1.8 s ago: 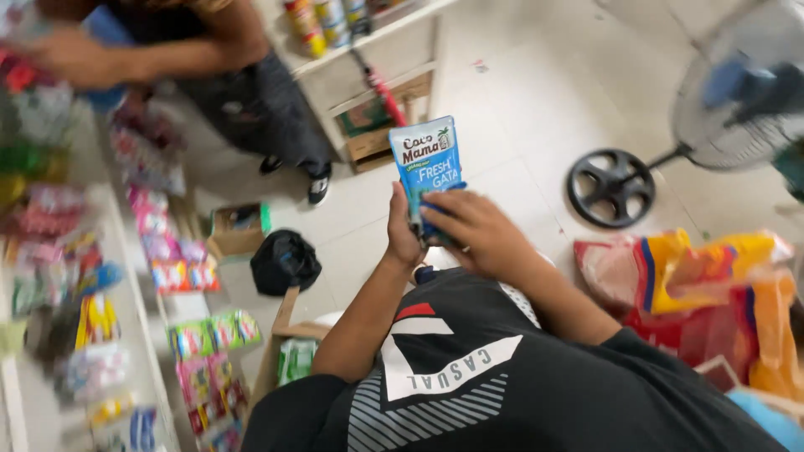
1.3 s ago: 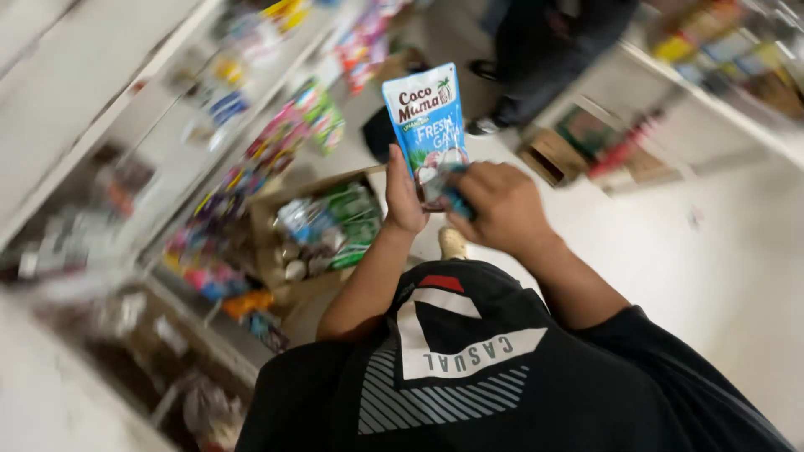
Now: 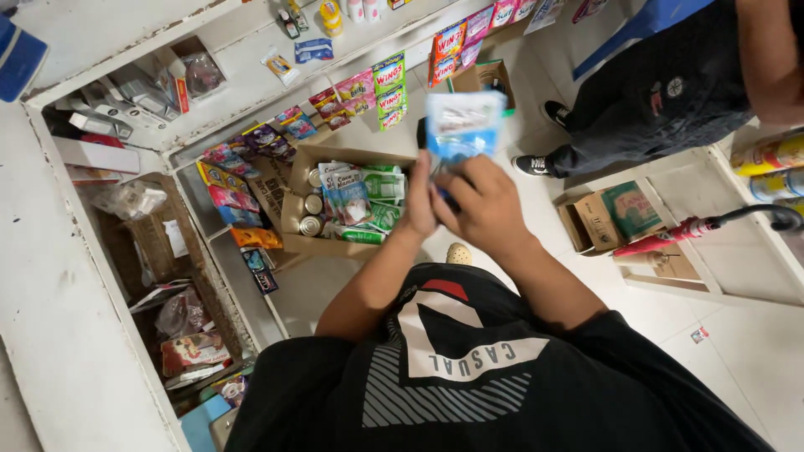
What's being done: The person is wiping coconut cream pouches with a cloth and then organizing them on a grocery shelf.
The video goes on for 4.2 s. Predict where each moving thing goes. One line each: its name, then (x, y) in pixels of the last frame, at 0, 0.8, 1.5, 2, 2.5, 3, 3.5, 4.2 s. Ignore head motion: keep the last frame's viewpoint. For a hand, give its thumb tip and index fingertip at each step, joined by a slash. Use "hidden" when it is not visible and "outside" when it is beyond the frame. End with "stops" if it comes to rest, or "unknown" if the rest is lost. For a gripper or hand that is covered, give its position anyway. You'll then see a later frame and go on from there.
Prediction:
blue Coco Mama coconut cream pouch: (462, 148) (462, 185) (435, 152) (437, 152) (429, 150) (422, 150) (415, 151) (450, 166)
blue, teal and grey cloth: (448, 185) (473, 143) (421, 195) (420, 197) (414, 189) (407, 188) (432, 179) (452, 161)
left hand: (412, 144)/(450, 157) (427, 162)/(468, 148) (389, 149)/(424, 132) (394, 151)/(426, 134) (380, 151)/(419, 135) (364, 144)/(419, 131) (368, 156)/(400, 123) (409, 154)/(442, 142)
right hand: (436, 185)/(442, 181) (454, 147)/(468, 142) (413, 213)/(424, 211) (416, 212)/(426, 207) (424, 211)/(416, 179) (435, 203)/(409, 169) (427, 198)/(443, 164) (434, 170)/(463, 155)

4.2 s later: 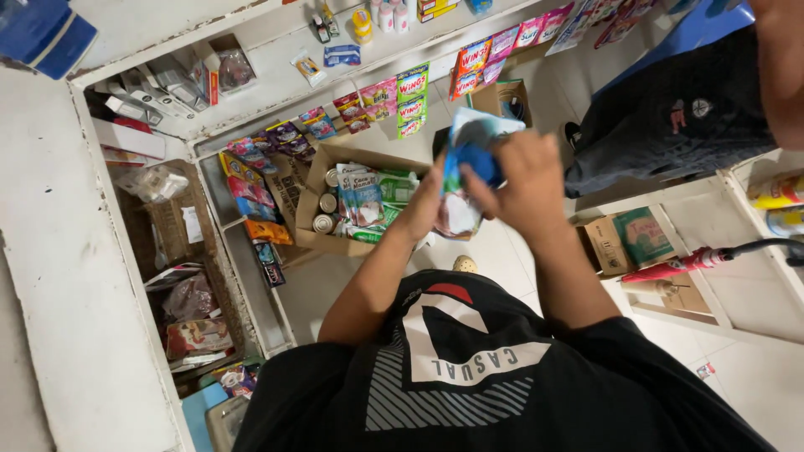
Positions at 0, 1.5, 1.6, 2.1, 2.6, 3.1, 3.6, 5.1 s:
blue Coco Mama coconut cream pouch: (470, 169) (445, 150) (432, 146) (441, 156) (465, 165) (515, 189) (521, 180) (429, 155)
blue, teal and grey cloth: (475, 163) (442, 198) (459, 180) (459, 174) (451, 164) (508, 205) (524, 214) (438, 190)
left hand: (432, 155)/(462, 147) (391, 159)/(439, 131) (378, 158)/(426, 123) (393, 158)/(438, 125) (446, 167)/(455, 164) (406, 235)/(411, 218) (446, 195)/(440, 186) (387, 157)/(426, 153)
right hand: (456, 171)/(486, 158) (439, 224)/(457, 198) (452, 201)/(477, 182) (453, 193)/(478, 171) (442, 188)/(456, 144) (444, 216)/(440, 208) (459, 183)/(461, 181) (430, 203)/(431, 165)

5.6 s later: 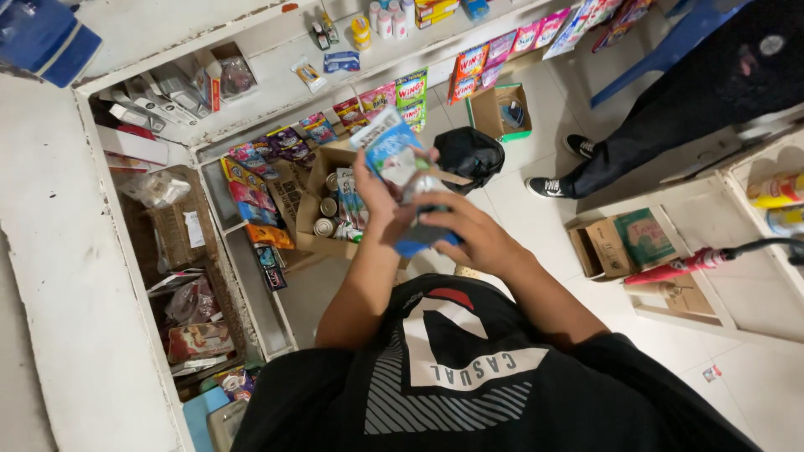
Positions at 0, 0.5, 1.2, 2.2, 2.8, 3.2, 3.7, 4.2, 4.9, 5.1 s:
blue Coco Mama coconut cream pouch: (394, 157) (424, 160) (419, 160) (416, 159) (459, 197) (416, 175) (418, 179) (450, 187) (419, 175) (392, 173)
blue, teal and grey cloth: (423, 223) (449, 211) (448, 214) (464, 168) (507, 149) (458, 195) (414, 221) (432, 192) (418, 200) (403, 224)
left hand: (366, 151)/(408, 135) (402, 144)/(435, 146) (401, 149)/(436, 144) (411, 154)/(411, 156) (458, 185)/(449, 170) (407, 157)/(391, 140) (386, 156)/(438, 154) (415, 162)/(446, 171) (385, 153)/(428, 149) (363, 156)/(397, 146)
right hand: (430, 241)/(419, 213) (442, 203)/(437, 182) (440, 201)/(437, 190) (454, 192)/(460, 177) (485, 168)/(497, 152) (453, 213)/(453, 185) (422, 233)/(421, 194) (433, 213)/(435, 179) (414, 224)/(426, 197) (430, 233)/(415, 209)

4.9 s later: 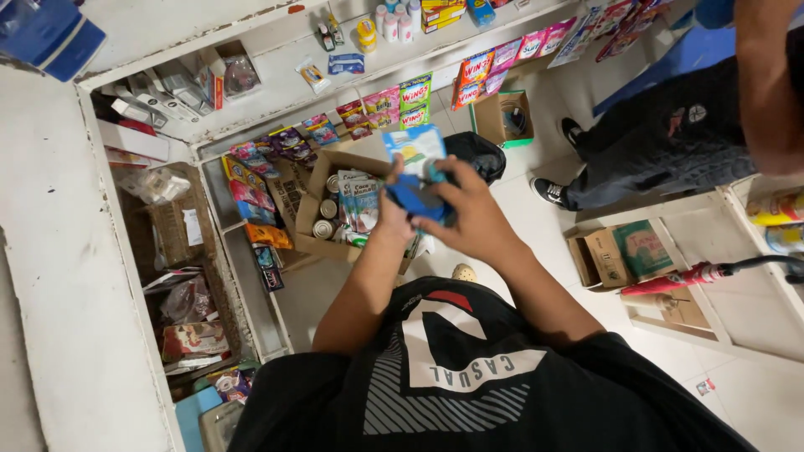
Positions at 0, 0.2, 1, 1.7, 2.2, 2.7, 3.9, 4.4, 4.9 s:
blue Coco Mama coconut cream pouch: (420, 173) (393, 171) (405, 170) (382, 173) (359, 176) (353, 175) (404, 169) (381, 176) (367, 215)
blue, teal and grey cloth: (420, 197) (404, 222) (415, 228) (412, 212) (397, 207) (382, 246) (421, 194) (428, 192) hidden
left hand: (386, 151)/(430, 148) (365, 153)/(399, 144) (374, 148)/(422, 139) (341, 161)/(370, 145) (347, 153)/(353, 143) (337, 160)/(340, 155) (389, 158)/(382, 143) (357, 173)/(360, 154) (334, 198)/(360, 185)
right hand: (415, 221)/(428, 195) (431, 231)/(416, 206) (420, 219)/(414, 202) (417, 225)/(400, 181) (419, 225)/(404, 181) (407, 249)/(384, 210) (423, 203)/(433, 157) (418, 204)/(428, 214) (366, 249)/(361, 192)

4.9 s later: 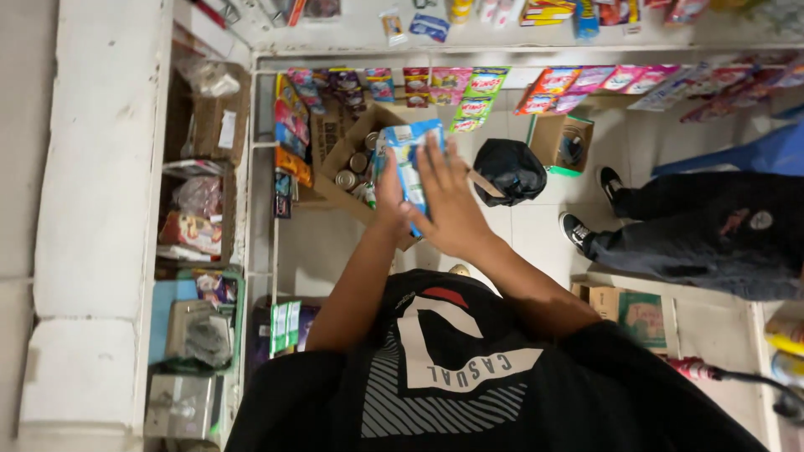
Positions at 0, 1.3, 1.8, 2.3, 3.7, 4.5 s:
blue Coco Mama coconut cream pouch: (411, 173) (393, 185) (392, 171) (350, 178) outside outside
blue, teal and grey cloth: hidden (374, 210) (426, 223) (401, 218) hidden hidden
left hand: (387, 144)/(416, 142) (367, 163)/(415, 149) (371, 139)/(409, 136) (323, 158)/(357, 146) outside outside
right hand: (400, 206)/(417, 148) (349, 229)/(374, 164) (426, 233)/(421, 206) (392, 194)/(387, 182) outside outside

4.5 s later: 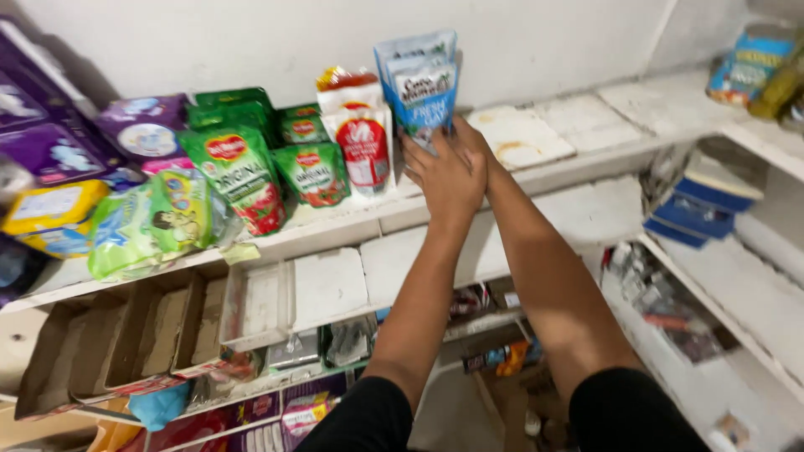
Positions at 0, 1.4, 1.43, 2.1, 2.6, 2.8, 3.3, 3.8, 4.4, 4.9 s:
left hand: (473, 152)/(437, 127) outside outside outside outside outside outside outside outside outside
right hand: (440, 133)/(439, 127) outside outside outside outside outside outside outside outside outside

